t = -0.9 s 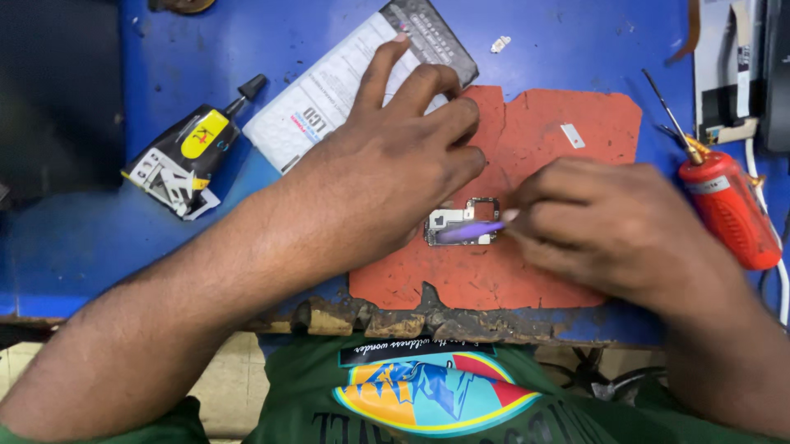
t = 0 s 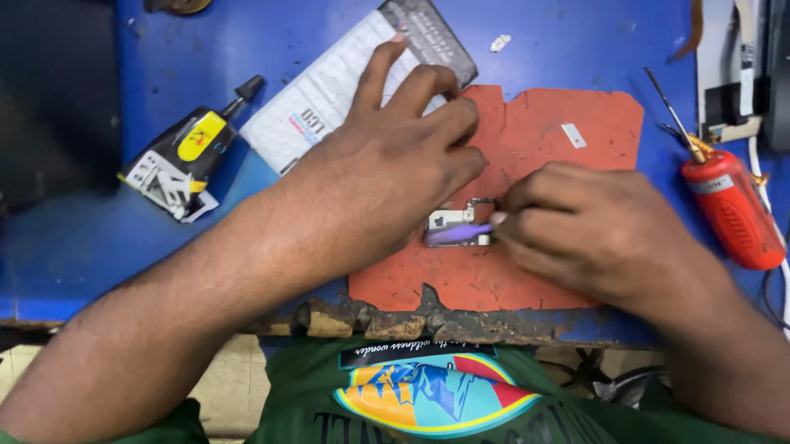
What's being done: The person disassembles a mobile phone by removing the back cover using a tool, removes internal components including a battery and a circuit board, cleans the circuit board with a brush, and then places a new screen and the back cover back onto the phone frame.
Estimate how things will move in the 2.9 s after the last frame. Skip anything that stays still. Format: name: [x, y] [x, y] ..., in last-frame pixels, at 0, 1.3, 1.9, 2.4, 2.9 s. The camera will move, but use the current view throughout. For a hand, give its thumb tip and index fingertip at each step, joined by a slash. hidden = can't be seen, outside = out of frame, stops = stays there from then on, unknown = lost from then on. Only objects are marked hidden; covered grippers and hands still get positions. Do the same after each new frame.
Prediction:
purple cleaning brush: [486, 229] [496, 223] [502, 219] [493, 226] [513, 208]
right hand: [508, 242]/[516, 230] [520, 241]/[524, 222] [522, 235]/[529, 219] [523, 246]/[517, 228] [528, 221]/[532, 202]

